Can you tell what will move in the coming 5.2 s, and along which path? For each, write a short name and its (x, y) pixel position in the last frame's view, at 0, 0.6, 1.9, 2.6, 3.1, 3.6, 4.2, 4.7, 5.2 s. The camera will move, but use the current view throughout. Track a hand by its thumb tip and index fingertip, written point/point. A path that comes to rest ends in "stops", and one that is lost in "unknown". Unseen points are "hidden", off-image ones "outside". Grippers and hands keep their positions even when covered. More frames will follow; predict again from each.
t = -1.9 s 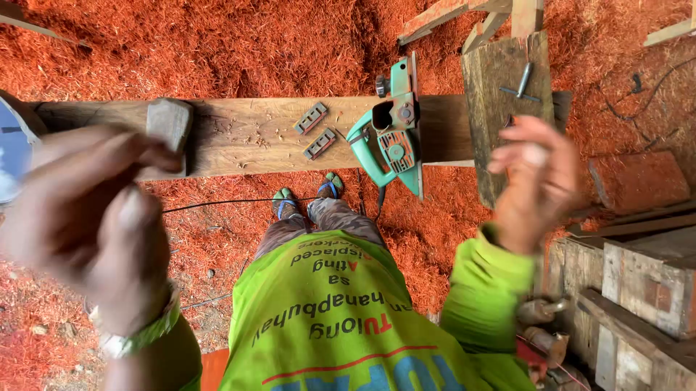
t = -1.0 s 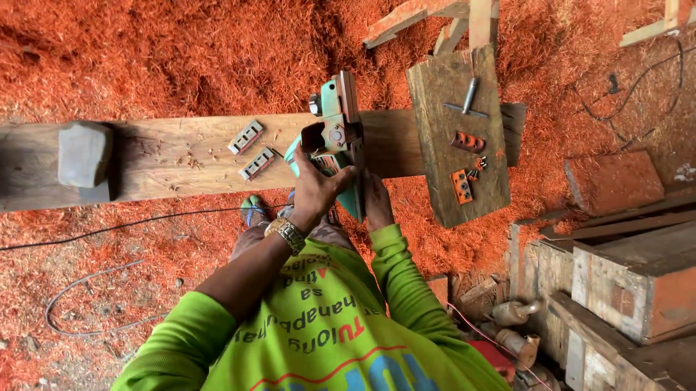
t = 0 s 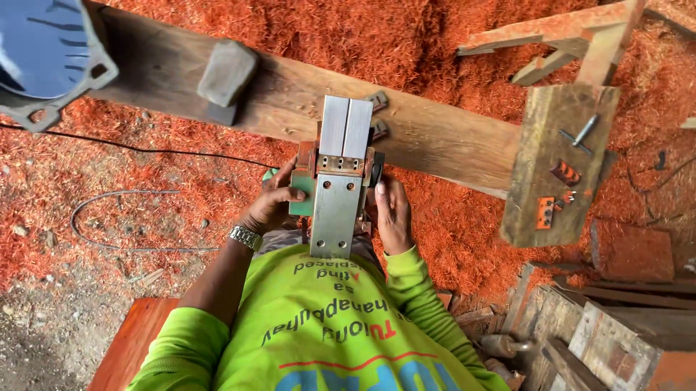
green electric hand planer: (338, 176) (298, 172) (284, 158) stops
slotted metal planer blade: (377, 131) (377, 131) (352, 133) (357, 141) (327, 152) (318, 155) (367, 131) (370, 129) (372, 127)
slotted metal planer blade: (376, 102) (376, 102) (376, 102) (376, 102) (376, 102) (376, 102) (376, 102) (348, 104) (334, 137)
left hand: (303, 198)/(299, 155) (265, 190)/(270, 160) (229, 166)/(240, 151) (243, 154)/(241, 146) (297, 163)/(301, 153) (295, 162)/(300, 152) (245, 155)/(247, 145) (233, 148)/(235, 137) (277, 153)/(280, 130)
right hand: (379, 182)/(374, 182) (329, 170)/(330, 162) (338, 146)/(371, 119) (396, 148)/(352, 143) (369, 154)/(314, 156) (361, 156)/(308, 155) (357, 139)/(377, 125) (334, 121)/(355, 95) (369, 141)/(334, 139)

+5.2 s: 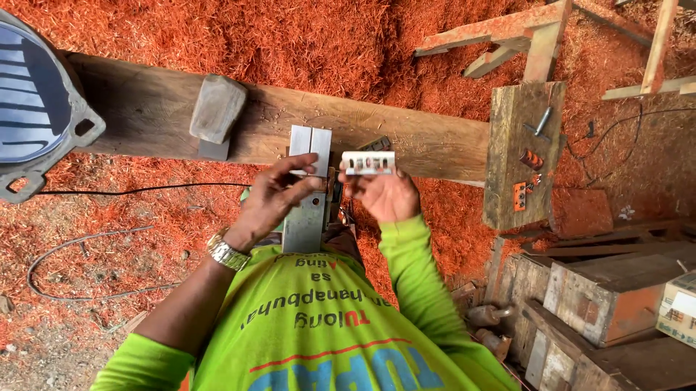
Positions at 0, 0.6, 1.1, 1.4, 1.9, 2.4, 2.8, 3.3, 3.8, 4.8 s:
slotted metal planer blade: (368, 163) (338, 203) (342, 211) (338, 217) (339, 221) (339, 223) (343, 224) (344, 225) (341, 225) (334, 227)
left hand: (319, 184)/(313, 159) (332, 200)/(326, 204) (334, 199)/(330, 206) (329, 201)/(328, 202) (311, 216)/(334, 195) (310, 218)/(333, 193) (312, 218)/(335, 194) (315, 216)/(334, 195) stops
right hand: (401, 165)/(365, 163) (364, 197)/(348, 192) (356, 207)/(345, 205) (345, 209)/(341, 203) (344, 211)/(337, 202) (343, 212)/(337, 201) (345, 210)/(338, 201) (345, 214)/(340, 204) (343, 214)/(338, 203) (339, 217)/(333, 206)

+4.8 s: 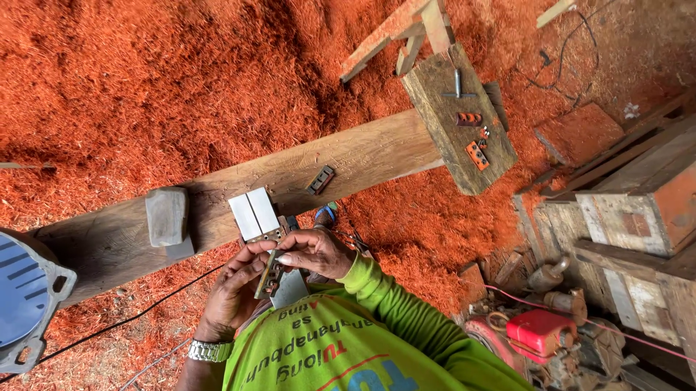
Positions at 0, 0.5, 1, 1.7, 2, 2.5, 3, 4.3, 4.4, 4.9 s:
slotted metal planer blade: (269, 275) (272, 248) (275, 248) (274, 244) (273, 244) (271, 244) (268, 244) (231, 269) stops
left hand: (261, 267)/(273, 245) (258, 270)/(261, 252) (255, 265)/(252, 265) (262, 256)/(257, 255) (260, 258)/(255, 260) (256, 260)/(254, 261) (253, 256)/(254, 260) (218, 282)/(216, 285) stops
right hand: (286, 262)/(279, 255) (291, 241)/(289, 237) (295, 248)/(295, 243) (291, 246)/(299, 239) (291, 245)/(297, 245) (291, 247)/(294, 247) (291, 247)/(293, 247) (286, 227)/(305, 216) (291, 231)/(303, 219) (297, 232)/(306, 219)

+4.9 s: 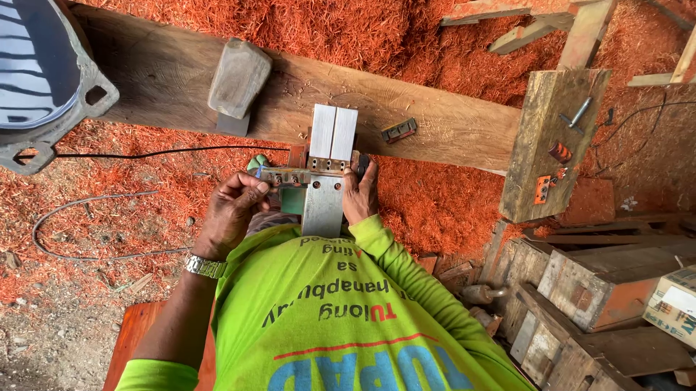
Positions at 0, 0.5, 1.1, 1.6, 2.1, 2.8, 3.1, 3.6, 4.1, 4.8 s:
slotted metal planer blade: (285, 177) (287, 177) (287, 176) (285, 173) (278, 172) (276, 161) (273, 159) (284, 158) (296, 160) (302, 162)
left hand: (266, 186)/(261, 187) (266, 186)/(262, 186) (267, 185)/(262, 186) (264, 182)/(260, 182) (251, 183)/(251, 184) (247, 168)/(249, 169) (243, 166)/(246, 168) (253, 164)/(256, 165) (266, 166)/(270, 168) (272, 168)/(273, 166)
right hand: (349, 171)/(360, 162) (347, 173)/(359, 164) (350, 173)/(358, 167) (347, 185)/(349, 170) (335, 192)/(337, 163) (327, 188)/(336, 172) (337, 185)/(342, 184) (319, 185)/(337, 160) (324, 182)/(335, 175) (328, 183)/(336, 170)

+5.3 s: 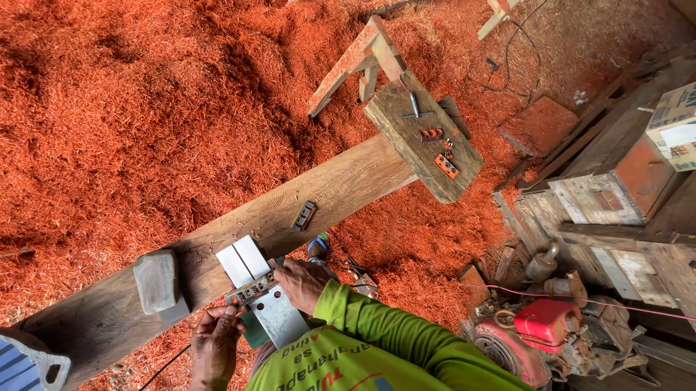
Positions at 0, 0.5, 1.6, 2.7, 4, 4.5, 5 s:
green electric hand planer: (261, 291) (261, 290) (260, 285) (263, 284) (271, 278) stops
slotted metal planer blade: (250, 292) (247, 292) (228, 294) (235, 293) stops
left hand: (229, 315)/(229, 313) (223, 316)/(224, 313) (214, 316)/(215, 316) (217, 315)/(217, 316) (222, 306)/(221, 309) stops
right hand: (282, 282)/(290, 282) (281, 288)/(278, 272) (281, 299)/(285, 293) (274, 299)/(281, 267) (294, 300)/(286, 270) (286, 299)/(285, 268) (283, 299)/(281, 266)

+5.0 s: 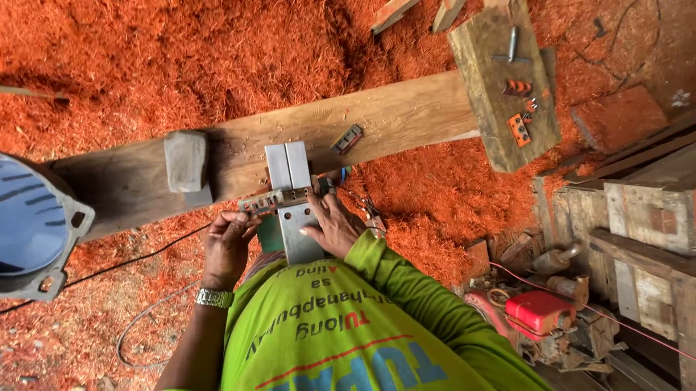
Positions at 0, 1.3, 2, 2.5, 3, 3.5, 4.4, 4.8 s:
slotted metal planer blade: (261, 202) (244, 208) (281, 210) (287, 216) (287, 217) (289, 214) stops
left hand: (242, 216)/(242, 219) (222, 223)/(227, 226) (253, 227)/(254, 228) (265, 228)/(266, 229) (265, 228)/(264, 227) (268, 223)/(267, 225) (269, 219)/(260, 225) (270, 219)/(260, 225)
right hand: (303, 226)/(309, 194) (274, 231)/(268, 212) (312, 219)/(318, 220) (310, 225)/(316, 219) (311, 224)/(317, 221) (311, 223)/(319, 223) (307, 221)/(314, 223) (308, 223)/(312, 223)

